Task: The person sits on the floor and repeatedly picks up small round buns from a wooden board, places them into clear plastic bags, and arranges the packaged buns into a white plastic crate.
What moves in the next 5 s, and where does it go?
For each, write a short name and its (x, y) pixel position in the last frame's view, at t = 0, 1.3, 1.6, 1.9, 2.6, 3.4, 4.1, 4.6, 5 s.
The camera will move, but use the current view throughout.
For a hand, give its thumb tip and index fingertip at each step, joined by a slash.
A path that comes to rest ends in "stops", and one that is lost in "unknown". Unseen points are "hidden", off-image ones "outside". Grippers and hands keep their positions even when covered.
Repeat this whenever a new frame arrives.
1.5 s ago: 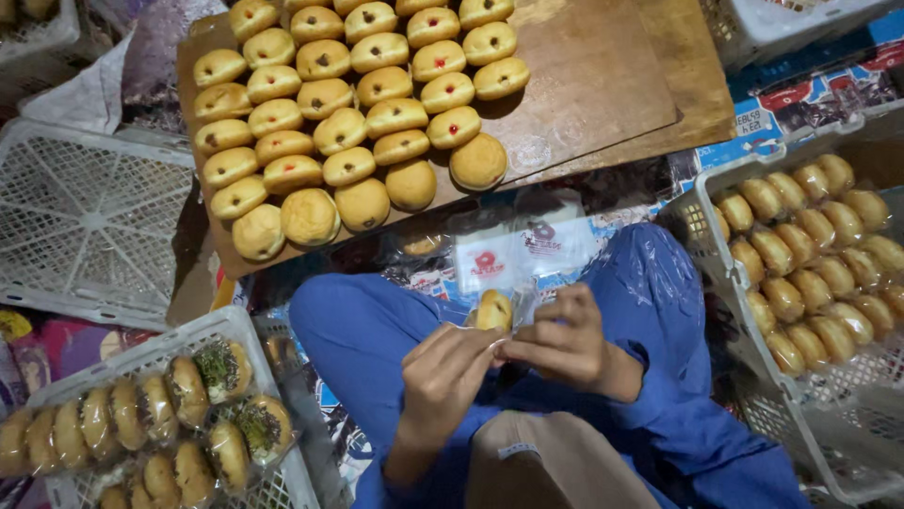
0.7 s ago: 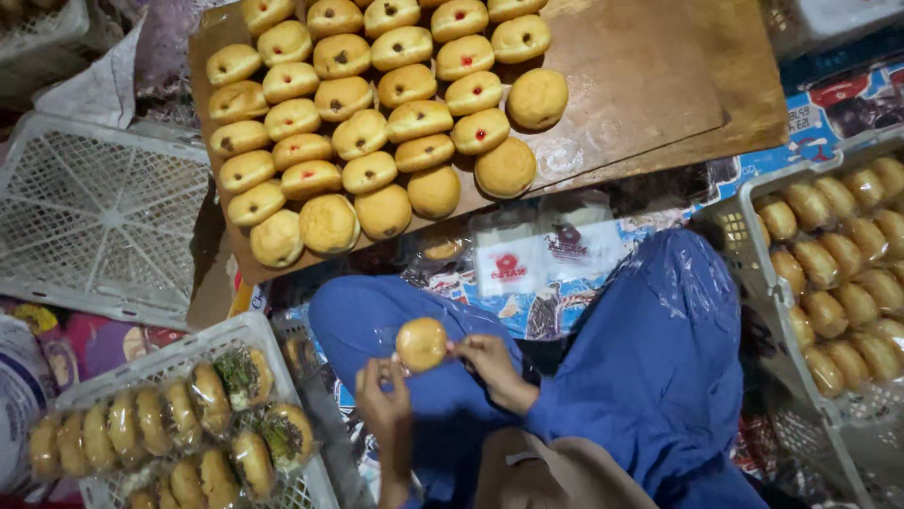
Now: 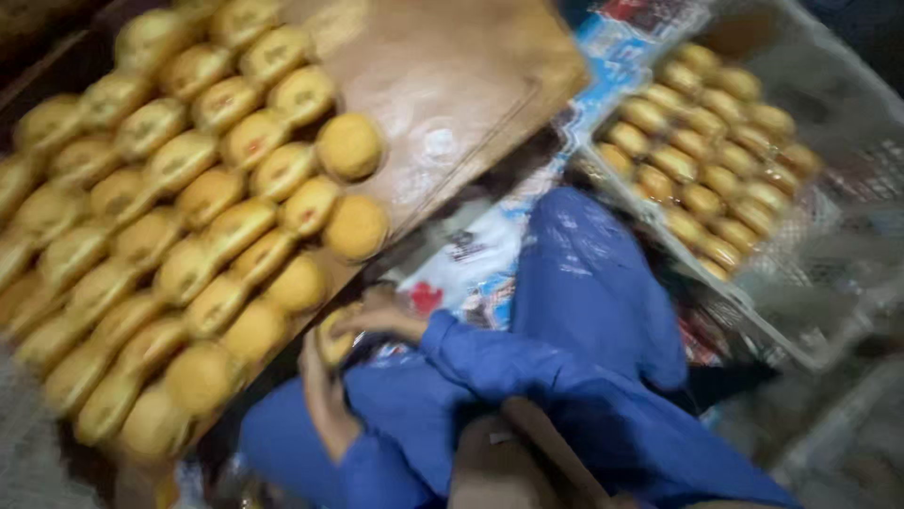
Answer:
round golden bun: (336, 336) (790, 282) (803, 281) (779, 281) (742, 281) stops
bagged golden bun: hidden (767, 302) (740, 291) stops
round golden bun: (349, 146) (349, 146) (349, 146) (349, 146) (349, 146) (349, 146) (404, 335) (442, 336) (468, 350)
clear plastic bag with logo: (336, 336) (784, 281) (795, 281) (772, 281) hidden hidden hidden hidden hidden
clear plastic bag with logo: hidden hidden hidden hidden (459, 255) (437, 280) (302, 358) (384, 389) (450, 435)
left hand: (304, 331)/(316, 326) (433, 336)/(452, 323) (421, 336)/(441, 324) (441, 337)/(461, 325) (408, 377)/(405, 366) (467, 306)/(442, 263) (267, 377)/(278, 321) (419, 375)/(400, 334) (474, 428)/(455, 421)
right hand: (330, 328)/(339, 287) (770, 293)/(789, 265) (778, 286)/(791, 260) (770, 292)/(775, 279) (451, 219)/(448, 212) (471, 292)/(456, 235) (405, 363)/(394, 306) (457, 369)/(439, 360) (501, 408)/(468, 403)

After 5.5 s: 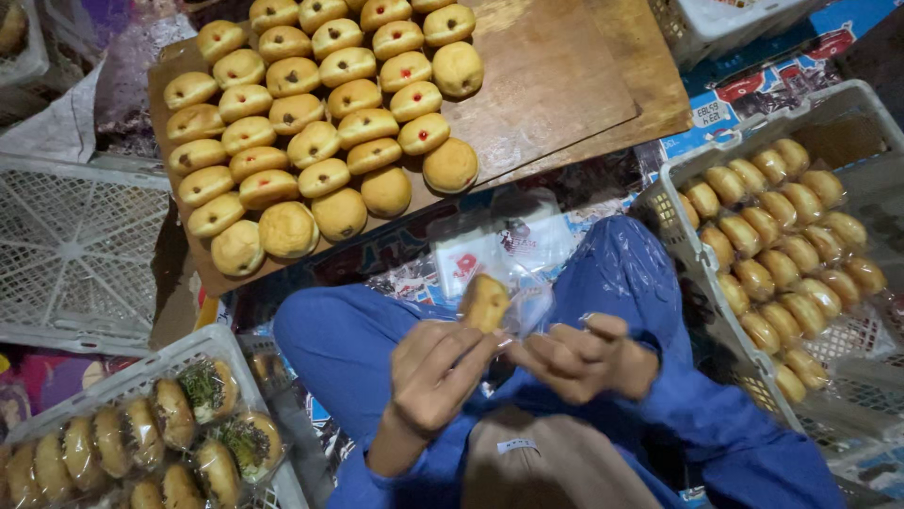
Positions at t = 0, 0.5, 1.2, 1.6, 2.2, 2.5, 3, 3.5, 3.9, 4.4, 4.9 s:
round golden bun: (484, 304) (404, 299) (415, 265) stops
round golden bun: (458, 68) (458, 68) (458, 68) (458, 68) (466, 65) (462, 247) (479, 291) (497, 276) (460, 328) (469, 360) (429, 409)
clear plastic bag with logo: (494, 307) (399, 290) (414, 261) stops
clear plastic bag with logo: hidden hidden (524, 238) (546, 224) (341, 212) (379, 229) (419, 297) (497, 285) (464, 321) (462, 357) (432, 402)
left hand: (490, 344)/(484, 332) (361, 291)/(362, 296) (405, 255)/(399, 259) (588, 251)/(591, 227) (294, 218)/(320, 201) (335, 231)/(364, 201) (435, 307)/(421, 267) (493, 328)/(483, 325) (449, 364)/(443, 343) (463, 384)/(452, 391) (354, 337)/(347, 336)
right hand: (534, 320)/(523, 303) (434, 281)/(433, 284) (529, 221)/(527, 215) (559, 244)/(548, 218) (455, 83)/(478, 45) (468, 253)/(470, 189) (491, 323)/(478, 309) (522, 315)/(506, 300) (530, 305)/(520, 289) (487, 401)/(476, 387) (486, 415)/(468, 376)

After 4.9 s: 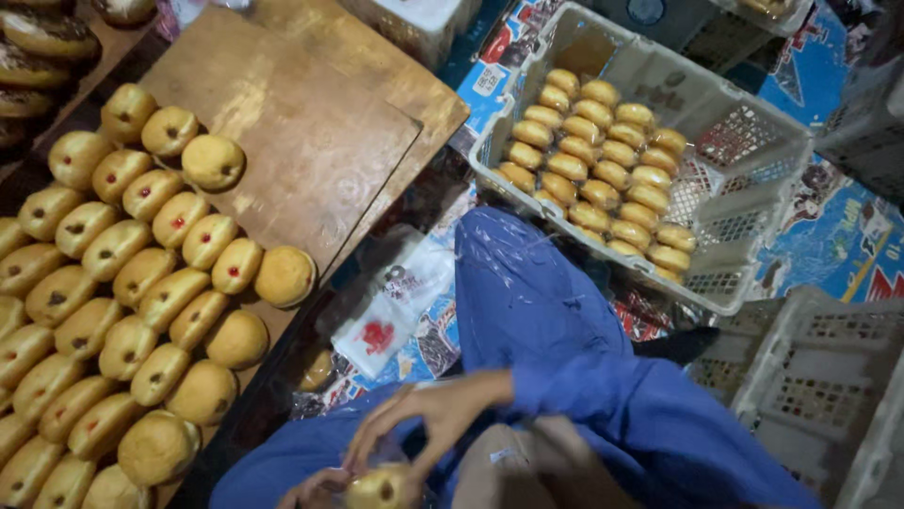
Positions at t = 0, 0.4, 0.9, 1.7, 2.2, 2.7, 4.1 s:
round golden bun: (379, 488) (328, 440) (295, 352) stops
round golden bun: (213, 161) (213, 161) (213, 161) (213, 161) (213, 161) (270, 358) (393, 377)
clear plastic bag with logo: (376, 481) (330, 439) (298, 352) stops
clear plastic bag with logo: hidden hidden (400, 261) (401, 226) (148, 397) (206, 366) (385, 393)
left hand: (265, 469)/(258, 472) (303, 473)/(306, 483) (273, 369)/(264, 379) (438, 270)/(438, 250) (100, 416)/(106, 395) (149, 396)/(148, 346) (407, 438)/(392, 430)
right hand: (422, 470)/(387, 445) (352, 433)/(371, 425) (407, 241)/(405, 234) (428, 260)/(404, 235) (200, 160)/(190, 95) (286, 367)/(247, 312) (425, 408)/(403, 396)

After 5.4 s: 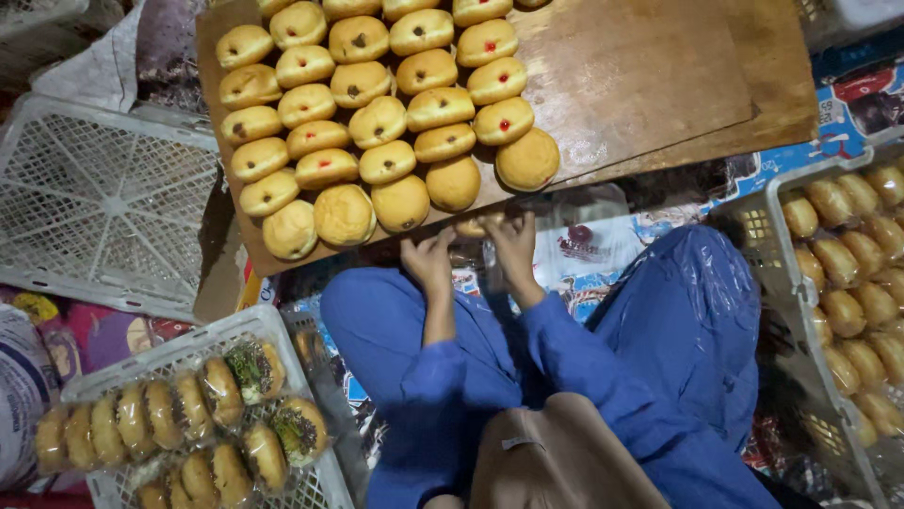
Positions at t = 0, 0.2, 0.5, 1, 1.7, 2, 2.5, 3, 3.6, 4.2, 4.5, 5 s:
round golden bun: hidden hidden (459, 244) (449, 251) (393, 376) (396, 384) (426, 416) outside outside outside stops
round golden bun: (455, 254) (455, 254) (465, 260) (453, 268) (412, 395) (413, 404) (428, 443) outside outside outside stops
round golden bun: (477, 225) (473, 228) (472, 270) (458, 285) (438, 418) (429, 433) (449, 457) outside outside stops
clear plastic bag with logo: (477, 225) (473, 227) (472, 269) (458, 285) (434, 423) (426, 438) (458, 460) outside outside hidden hidden hidden
left hand: (447, 230)/(424, 223) (447, 216)/(443, 215) (478, 258)/(429, 243) (464, 242)/(428, 252) (445, 470)/(358, 385) (440, 492)/(376, 389) (493, 443)/(434, 376) (546, 388)/(531, 320) (594, 387)/(585, 333) (576, 391)/(569, 352) (543, 403)/(537, 363) (599, 397)/(593, 360)
right hand: (485, 226)/(498, 216) (489, 200)/(490, 184) (474, 247)/(496, 229) (458, 264)/(486, 238) (438, 426)/(408, 378) (430, 453)/(404, 380) (452, 487)/(411, 442) outside outside (873, 437)/(809, 381) (588, 235)/(591, 229) (584, 232)/(590, 222)

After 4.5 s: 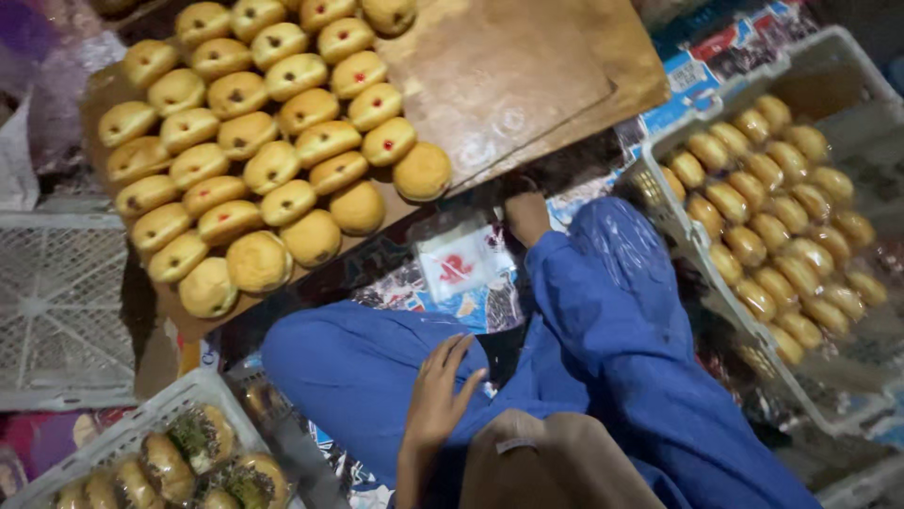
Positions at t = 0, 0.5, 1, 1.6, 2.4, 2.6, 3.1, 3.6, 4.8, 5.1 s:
round golden bun: (388, 10) (388, 10) (388, 10) outside (433, 250) (431, 292) (455, 271) (443, 292) (455, 323) (418, 372)
clear plastic bag with logo: (503, 233) (504, 231) (545, 230) (310, 217) (362, 265) (367, 282) (384, 286) (447, 300) (463, 328) (421, 375)
left hand: (481, 371)/(468, 335) (525, 351)/(515, 319) (558, 234)/(564, 222) (253, 231)/(273, 205) (323, 272)/(342, 231) (328, 290)/(339, 257) (360, 302)/(352, 254) (430, 333)/(382, 242) (481, 369)/(474, 356) (372, 371)/(361, 363)
right hand: (506, 214)/(507, 208) (503, 212)/(506, 203) (555, 262)/(532, 235) (383, 21)/outside (439, 287)/(427, 225) (442, 340)/(427, 277) (465, 318)/(474, 269) (452, 338)/(468, 267) (516, 318)/(501, 311) (516, 307)/(490, 264)

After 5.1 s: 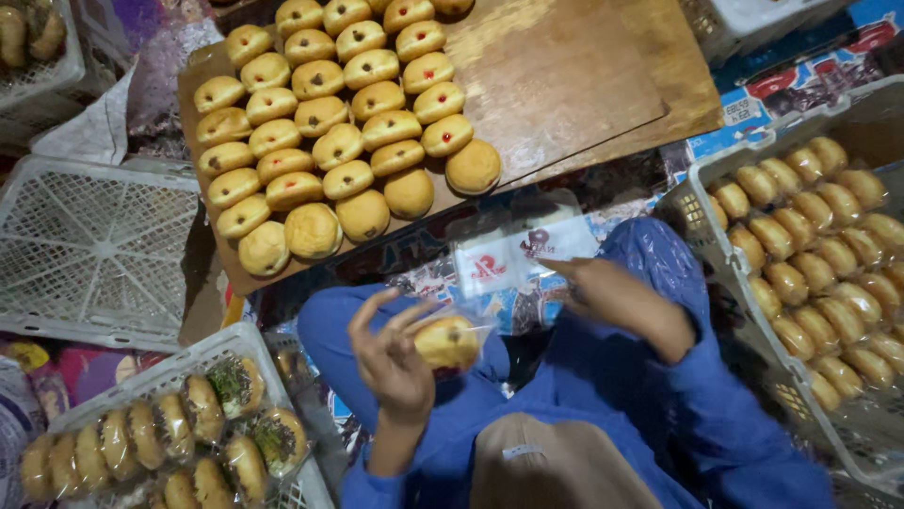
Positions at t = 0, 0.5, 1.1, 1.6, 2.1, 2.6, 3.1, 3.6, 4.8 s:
round golden bun: (446, 342) (395, 353) outside outside outside outside hidden hidden hidden
round golden bun: (452, 4) (452, 4) (452, 4) (452, 4) (452, 4) (452, 4) outside (484, 81) (497, 290)
clear plastic bag with logo: (451, 339) (395, 353) outside outside outside outside hidden hidden hidden
clear plastic bag with logo: hidden hidden hidden hidden (533, 239) (582, 216) (335, 198) (348, 179) (500, 298)
left hand: (407, 323)/(398, 317) (394, 340)/(390, 346) (514, 299)/(510, 290) (496, 316)/(491, 304) (465, 336)/(463, 328) (608, 246)/(611, 222) (312, 199)/(317, 191) (303, 187)/(323, 157) (493, 343)/(485, 335)
right hand: (547, 299)/(526, 255) (419, 348)/(428, 350) outside (803, 278)/(814, 269) (539, 215)/(540, 211) (590, 252)/(583, 216) (447, 4)/outside (458, 84)/(477, 13) (522, 342)/(507, 319)

